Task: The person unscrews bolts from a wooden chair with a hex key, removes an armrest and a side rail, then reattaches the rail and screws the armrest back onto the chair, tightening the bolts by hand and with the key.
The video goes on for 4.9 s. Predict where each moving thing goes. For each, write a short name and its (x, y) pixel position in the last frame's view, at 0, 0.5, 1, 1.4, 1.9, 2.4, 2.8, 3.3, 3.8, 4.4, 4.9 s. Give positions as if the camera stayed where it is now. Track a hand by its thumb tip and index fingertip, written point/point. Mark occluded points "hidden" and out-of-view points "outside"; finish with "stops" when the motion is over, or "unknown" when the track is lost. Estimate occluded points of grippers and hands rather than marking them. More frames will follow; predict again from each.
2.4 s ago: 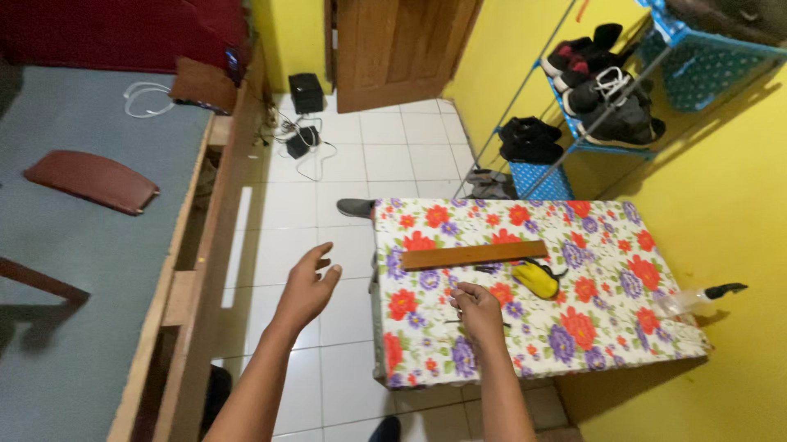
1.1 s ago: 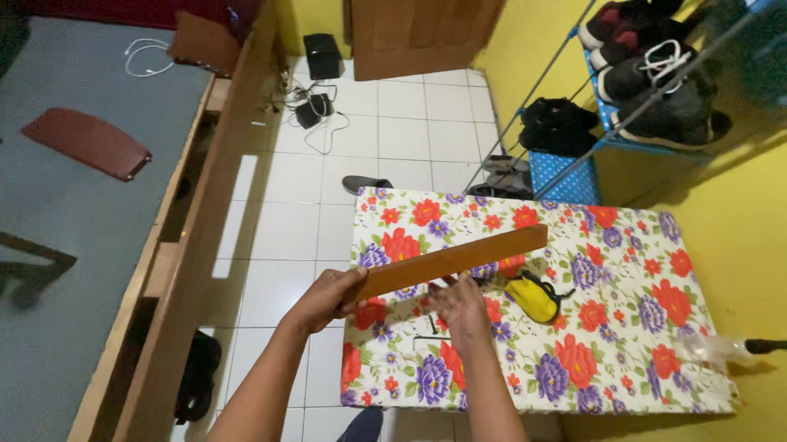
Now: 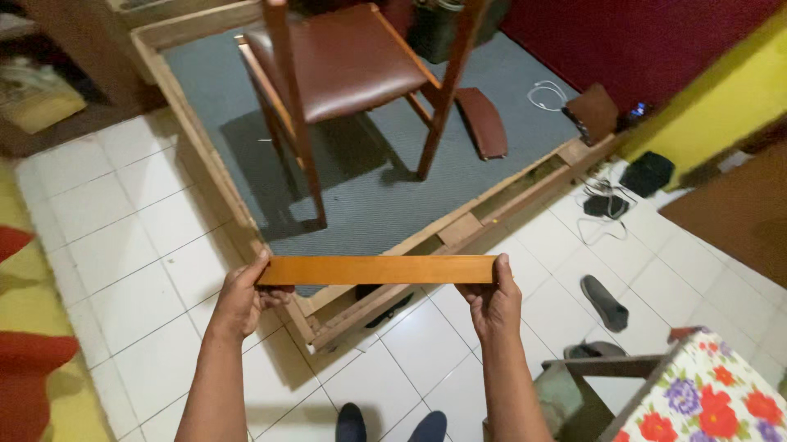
wooden side rail: (379, 270) (276, 239) (215, 213) (189, 219) (207, 241) (226, 247) (227, 243) (220, 222) (214, 172) (225, 155) (238, 144)
small metal barrel nut: hidden hidden hidden hidden hidden hidden (315, 191) (254, 169) (196, 130) (171, 110) (118, 134)
left hand: (264, 251)/(284, 269) (170, 258)/(183, 258) (182, 223)/(186, 221) (163, 228)/(169, 229) (187, 243)/(191, 244) (208, 246)/(212, 248) (209, 243)/(217, 245) (199, 228)/(210, 227) (188, 180)/(199, 178) (197, 166)/(208, 160) (188, 159)/(205, 154)
right hand: (506, 259)/(485, 257) (392, 212)/(381, 214) (320, 180)/(312, 188) (309, 187)/(308, 192) (322, 201)/(322, 200) (309, 195)/(310, 191) (309, 192)/(311, 191) (254, 171)/(256, 169) (198, 134)/(199, 128) (170, 114)/(171, 107) (121, 140)/(127, 130)

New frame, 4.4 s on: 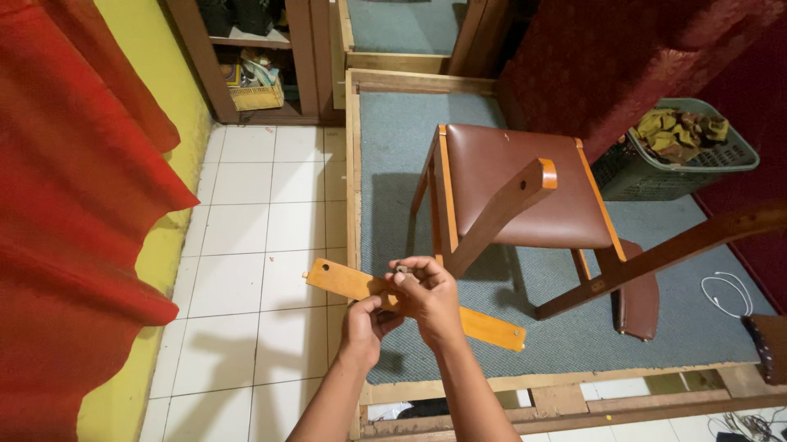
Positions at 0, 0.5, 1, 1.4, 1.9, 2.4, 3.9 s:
wooden side rail: (412, 304) (434, 307) (436, 314) (438, 313) (437, 313) (411, 309) (478, 344)
small metal barrel nut: (402, 270) (346, 277) (345, 285) (347, 284) (331, 286) (318, 289) hidden
left hand: (379, 297)/(389, 291) (379, 295)/(392, 287) (388, 299)/(399, 298) (392, 300)/(402, 301) (395, 305)/(404, 304) (381, 305)/(387, 302) (375, 318)/(389, 320)
right hand: (399, 275)/(403, 265) (346, 284)/(356, 276) (343, 289)/(354, 284) (344, 289)/(358, 283) (349, 283)/(360, 278) (439, 285)/(440, 284) (507, 341)/(504, 346)

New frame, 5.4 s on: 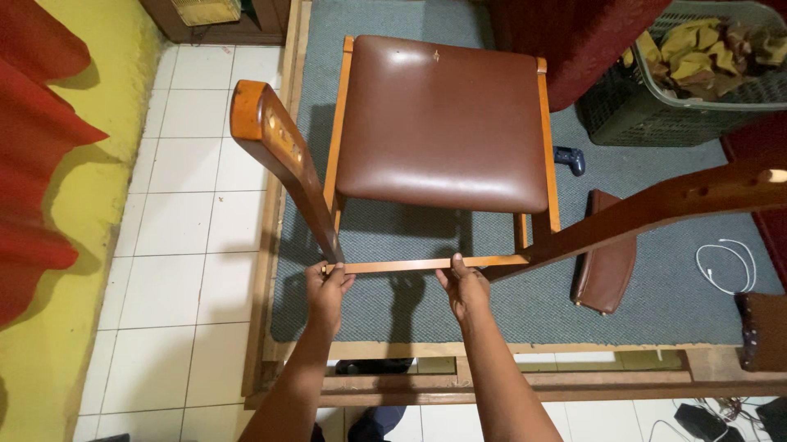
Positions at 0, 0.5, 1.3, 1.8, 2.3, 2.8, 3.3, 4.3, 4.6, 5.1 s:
wooden side rail: (433, 264) (429, 261) (428, 259) (425, 259) (426, 257) (425, 258) (426, 255) (429, 249) stops
left hand: (339, 264)/(332, 263) (340, 260)/(333, 258) (342, 257)/(346, 257) (333, 270)/(324, 258) (334, 239)/(323, 235) (331, 241)/(324, 255) (333, 241)/(324, 245) (331, 236)/(323, 247) (332, 242)/(320, 252) (336, 254)/(325, 246)
right hand: (458, 256)/(453, 260) (459, 256)/(455, 258) (436, 255)/(428, 258) (381, 253)/(377, 255) (382, 252)/(378, 252) (384, 252)/(378, 253) (388, 248)/(384, 249) (394, 237)/(388, 239) stops

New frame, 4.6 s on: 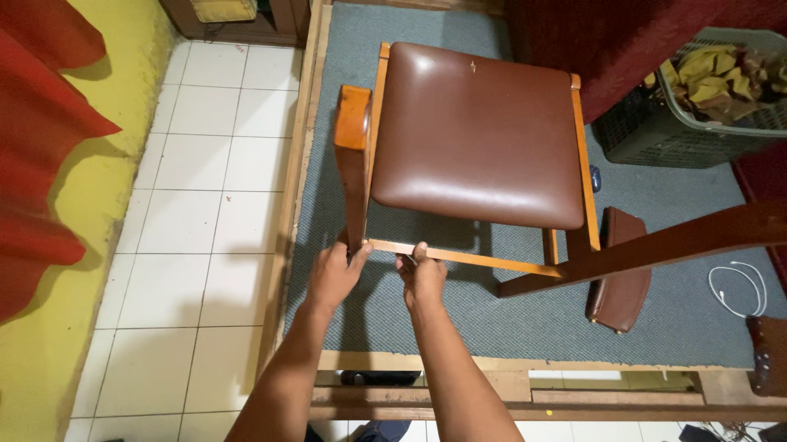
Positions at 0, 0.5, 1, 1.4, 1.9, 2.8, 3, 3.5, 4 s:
left hand: (367, 248)/(353, 257) (367, 260)/(356, 252) (364, 260)/(357, 252) (364, 260)/(356, 257) (363, 261)/(356, 259) (370, 266)/(358, 257) (369, 265)/(359, 254) (387, 250)/(381, 251) (394, 248)/(400, 249)
right hand: (423, 243)/(416, 246) (423, 243)/(413, 248) (418, 258)/(415, 261) (419, 250)/(419, 251) (416, 250)/(414, 252) (526, 300)/(547, 299) (548, 290)/(560, 276) (548, 283)/(553, 270) (551, 283)/(557, 270)

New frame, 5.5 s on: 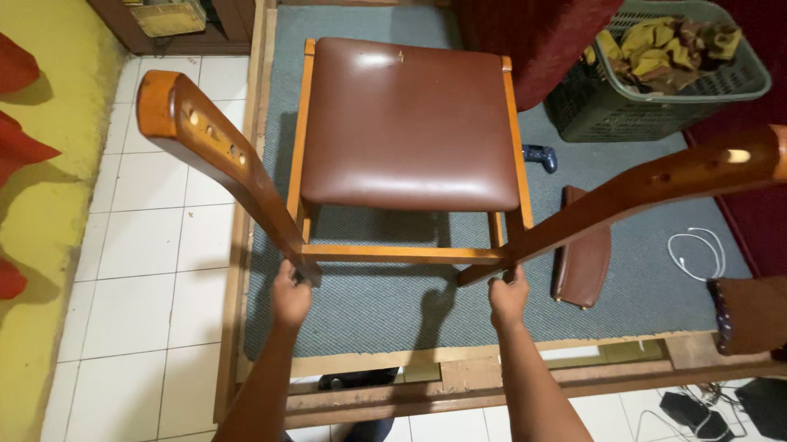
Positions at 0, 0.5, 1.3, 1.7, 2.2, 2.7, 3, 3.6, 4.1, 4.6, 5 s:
wooden chair with brown padded seat: (411, 141) (497, 263) stops
left hand: (310, 278)/(305, 257) (300, 285)/(298, 255) outside outside outside outside outside outside outside outside outside
right hand: (494, 276)/(500, 256) (483, 297)/(486, 282) outside outside outside outside outside outside outside outside outside

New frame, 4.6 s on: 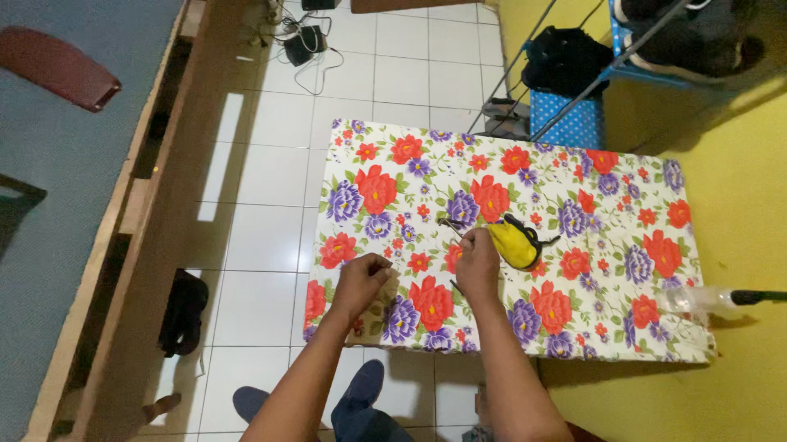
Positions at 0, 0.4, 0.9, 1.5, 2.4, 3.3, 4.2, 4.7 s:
L-shaped hex key: (453, 228) (474, 260) (480, 264) (483, 257) (478, 242) (451, 219) (252, 275) outside
black bolt: (412, 273) (449, 282) (461, 272) (465, 281) (465, 281) (465, 281) (465, 281) hidden
black bolt: (450, 223) (450, 223) (450, 223) (444, 223) hidden (425, 239) (238, 306) outside
black bolt: (454, 221) (454, 221) (454, 221) (454, 221) (427, 216) hidden (414, 303) hidden
left hand: (387, 272)/(386, 266) (435, 283)/(442, 271) (445, 285)/(459, 271) (432, 225)/(440, 207) (412, 233)/(418, 219) (414, 249)/(416, 237) (221, 315)/(224, 303) outside
right hand: (465, 242)/(467, 239) (485, 277)/(488, 276) (488, 278)/(490, 277) (485, 272)/(490, 271) (462, 254)/(468, 256) (438, 234)/(439, 238) (238, 302)/(242, 306) outside

